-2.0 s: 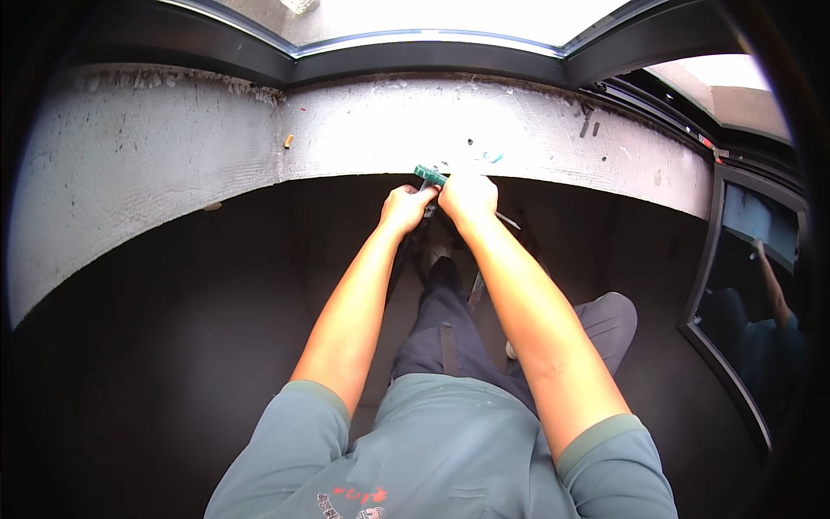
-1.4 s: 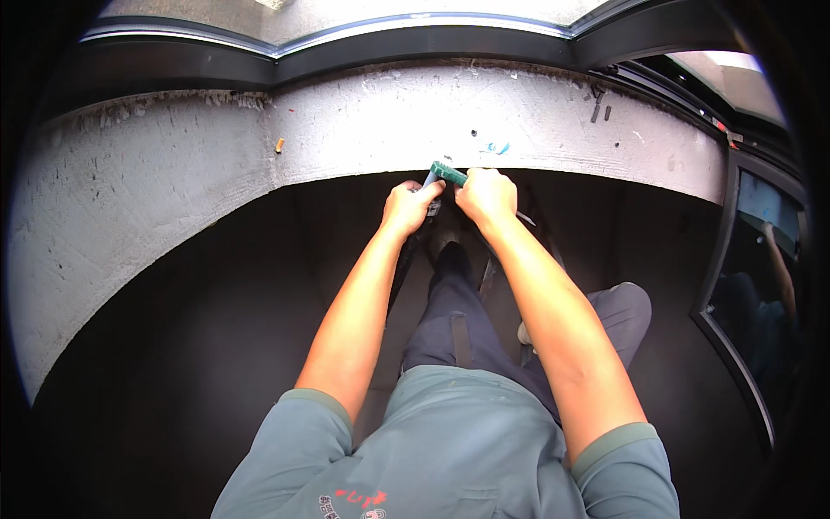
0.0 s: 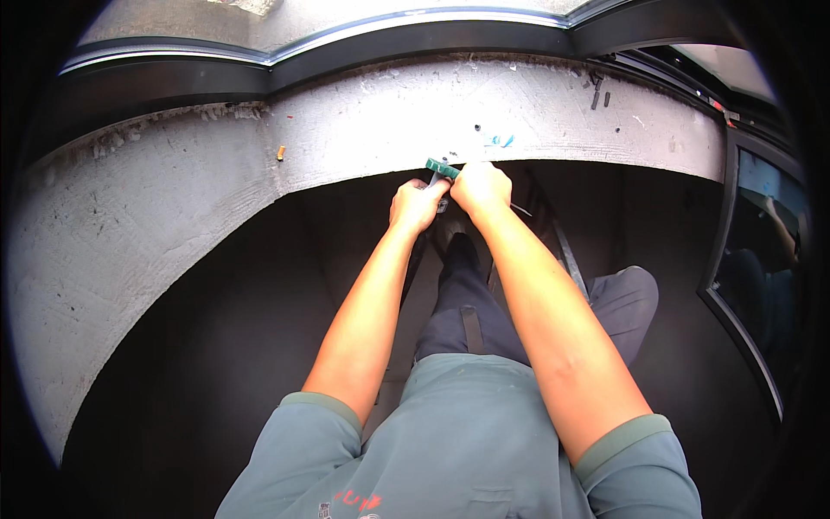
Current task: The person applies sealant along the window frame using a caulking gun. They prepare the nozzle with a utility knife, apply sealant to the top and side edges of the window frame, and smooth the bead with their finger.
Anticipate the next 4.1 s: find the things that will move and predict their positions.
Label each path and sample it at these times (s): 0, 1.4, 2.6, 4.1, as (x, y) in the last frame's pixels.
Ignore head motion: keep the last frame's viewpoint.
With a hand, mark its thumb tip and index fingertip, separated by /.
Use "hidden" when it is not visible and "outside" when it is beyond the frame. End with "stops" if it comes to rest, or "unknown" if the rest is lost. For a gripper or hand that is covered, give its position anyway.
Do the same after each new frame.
black caulking gun: (420, 247) (414, 247) (427, 226) (575, 369)
green utility knife: (453, 174) (452, 170) (485, 115) hidden
left hand: (447, 185)/(429, 194) (442, 184)/(427, 199) (450, 194)/(430, 200) outside
right hand: (458, 178)/(473, 176) (457, 183)/(466, 182) (491, 119)/(497, 94) (672, 331)/(634, 335)

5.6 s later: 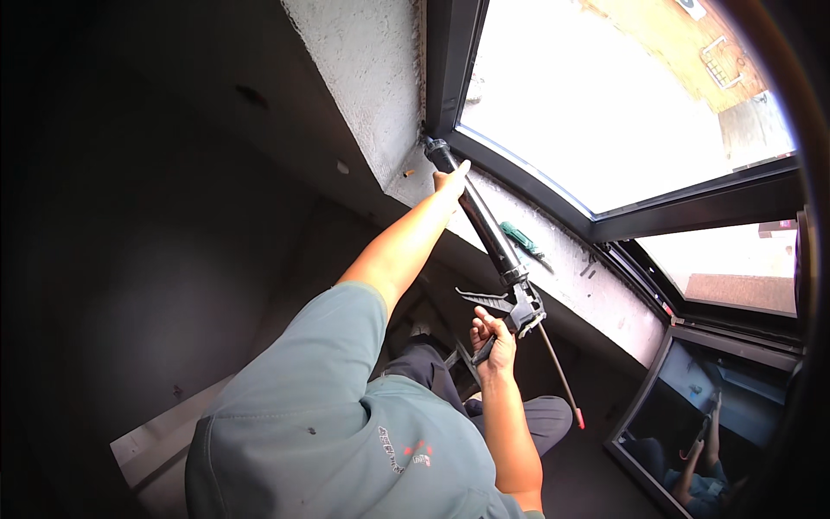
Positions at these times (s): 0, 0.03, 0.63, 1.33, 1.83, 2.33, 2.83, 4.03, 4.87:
black caulking gun: (488, 228) (487, 228) (476, 232) (484, 228) (467, 230) (491, 222) (489, 221) (512, 269) (587, 441)
left hand: (464, 164)/(454, 176) (464, 165)/(453, 177) (466, 171)/(438, 178) (462, 141)/(468, 156) (436, 138)/(457, 163) (466, 155)/(451, 159) (467, 153)/(435, 153) (488, 193)/(488, 199) (636, 390)/(624, 379)
right hand: (490, 317)/(494, 325) (489, 317)/(493, 325) (478, 326)/(477, 333) (471, 325)/(469, 325) (478, 323)/(487, 330) (477, 316)/(470, 321) (480, 313)/(471, 321) (511, 368)/(509, 374) (503, 505)/(520, 488)

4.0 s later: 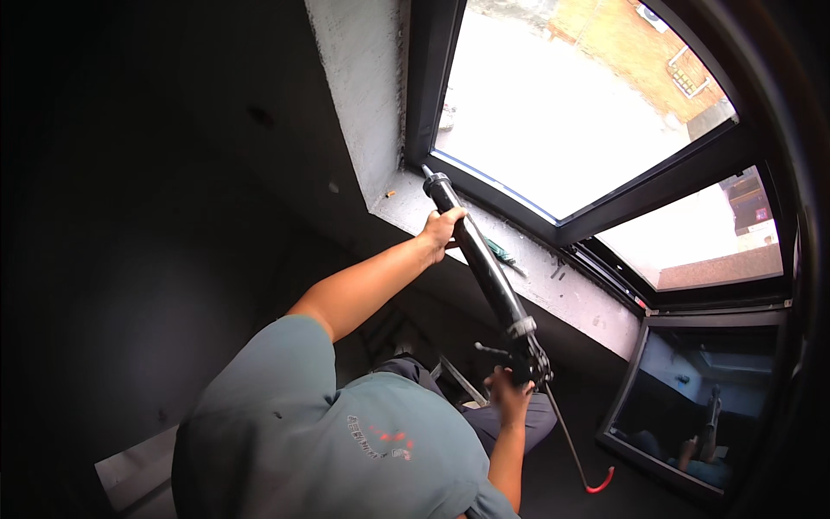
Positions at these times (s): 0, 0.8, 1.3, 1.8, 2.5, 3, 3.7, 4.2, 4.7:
black caulking gun: (490, 276) (580, 427) (671, 449) (697, 422) (706, 415) (713, 420) (711, 419) (693, 411) (678, 404)
left hand: (463, 210)/(464, 216) (619, 373)/(606, 366) (694, 441)/(690, 415) (724, 416)/(721, 393) (733, 409)/(730, 384) (735, 412)/(730, 384) (734, 408)/(726, 382) (718, 402)/(712, 378) (701, 396)/(696, 376)
right hand: (498, 368)/(496, 375) (509, 500)/(522, 483) (592, 492)/(607, 473) (626, 457)/(632, 440) (638, 451)/(644, 435) (651, 459)/(657, 441) (650, 458)/(645, 436) (629, 444)/(617, 432) (618, 440)/(618, 421)

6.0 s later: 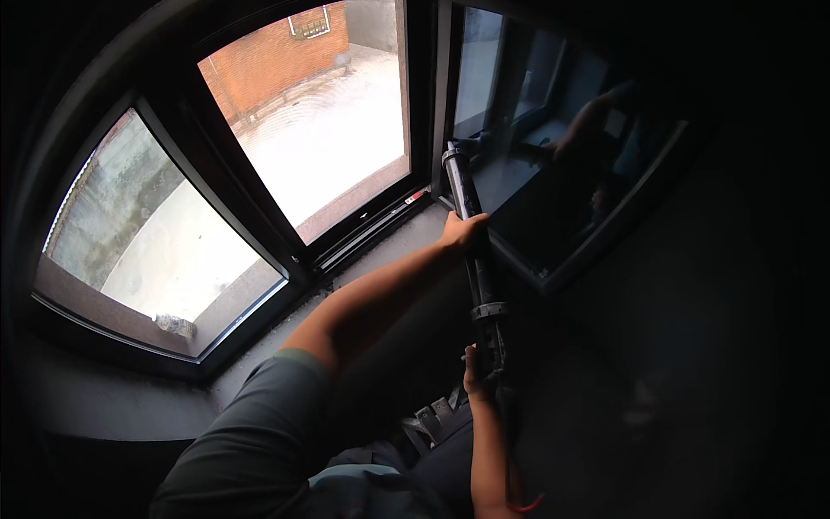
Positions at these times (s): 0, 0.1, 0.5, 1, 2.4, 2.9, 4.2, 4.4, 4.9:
black caulking gun: (477, 257) (477, 260) (468, 275) (463, 287) (398, 224) (376, 230) (368, 229) (369, 230) (388, 242)
left hand: (486, 216)/(471, 216) (485, 222)/(472, 222) (476, 240)/(470, 243) (468, 254)/(465, 258) (418, 235)/(403, 203) (375, 259)/(363, 242) (331, 259)/(356, 278) (329, 260)/(351, 282) (348, 276)/(368, 304)
right hand: (466, 346)/(467, 351) (467, 350)/(468, 353) (459, 354)/(474, 362) (456, 356)/(473, 363) (453, 217)/(439, 239) (407, 199)/(396, 210) (400, 198)/(394, 213) (402, 200)/(395, 217) (422, 214)/(411, 227)

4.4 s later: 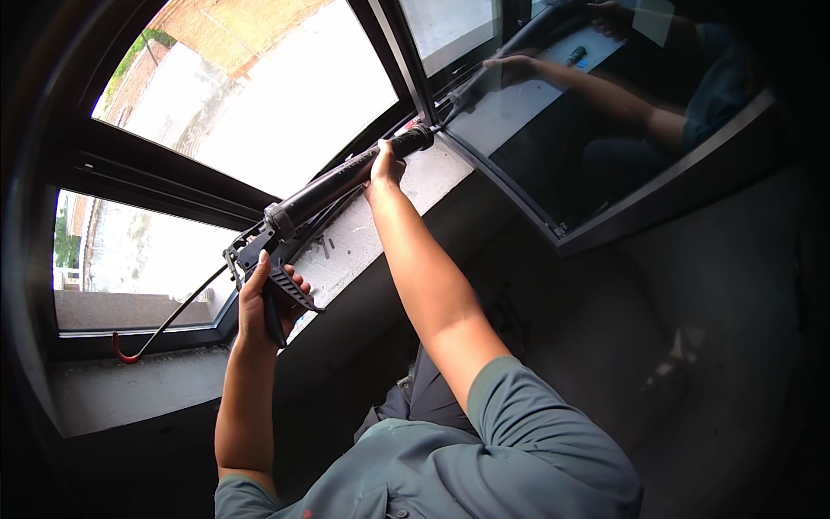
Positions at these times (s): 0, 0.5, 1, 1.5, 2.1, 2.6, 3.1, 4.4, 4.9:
black caulking gun: (327, 191) (344, 205) (375, 244) (406, 280) (425, 304) (422, 304) (415, 296) (286, 261) (269, 243)
left hand: (258, 253)/(289, 269) (267, 275)/(295, 301) (311, 334)/(330, 364) (341, 380)/(352, 409) (351, 397)/(362, 429) (280, 395)/(366, 371) (260, 376)/(349, 354) (295, 400)/(302, 358) (289, 358)/(318, 327)
right hand: (380, 139)/(382, 156) (402, 154)/(399, 168) (441, 182)/(428, 187) (470, 215)/(459, 215) (499, 240)/(483, 246) (509, 245)/(488, 247) (515, 245)/(493, 245) (293, 137)/(309, 126) (230, 56)/(260, 51)

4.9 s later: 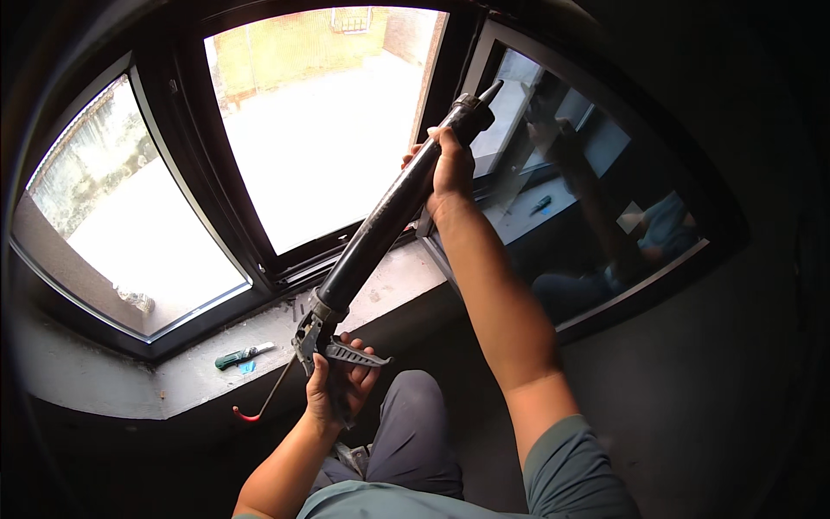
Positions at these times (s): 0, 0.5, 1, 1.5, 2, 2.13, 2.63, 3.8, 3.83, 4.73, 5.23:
black caulking gun: (376, 237) (388, 214) (393, 204) (397, 202) (404, 201) (407, 202) (425, 216) (497, 286) (497, 288) (518, 306) (493, 209)
left hand: (313, 357)/(344, 337) (330, 336)/(361, 316) (337, 327)/(369, 308) (341, 316)/(379, 311) (349, 307)/(385, 320) (353, 307)/(387, 325) (365, 318)/(390, 352) (398, 395)/(427, 410) (399, 396)/(428, 410) (393, 411)/(421, 418) (299, 298)/(345, 296)
right hand: (434, 129)/(430, 136) (441, 101)/(434, 110) (442, 93)/(436, 105) (445, 93)/(440, 103) (452, 101)/(444, 112) (456, 103)/(446, 115) (479, 120)/(464, 133) (573, 203)/(556, 206) (574, 205)/(557, 208) (616, 231)/(597, 229) (628, 178)/(611, 175)

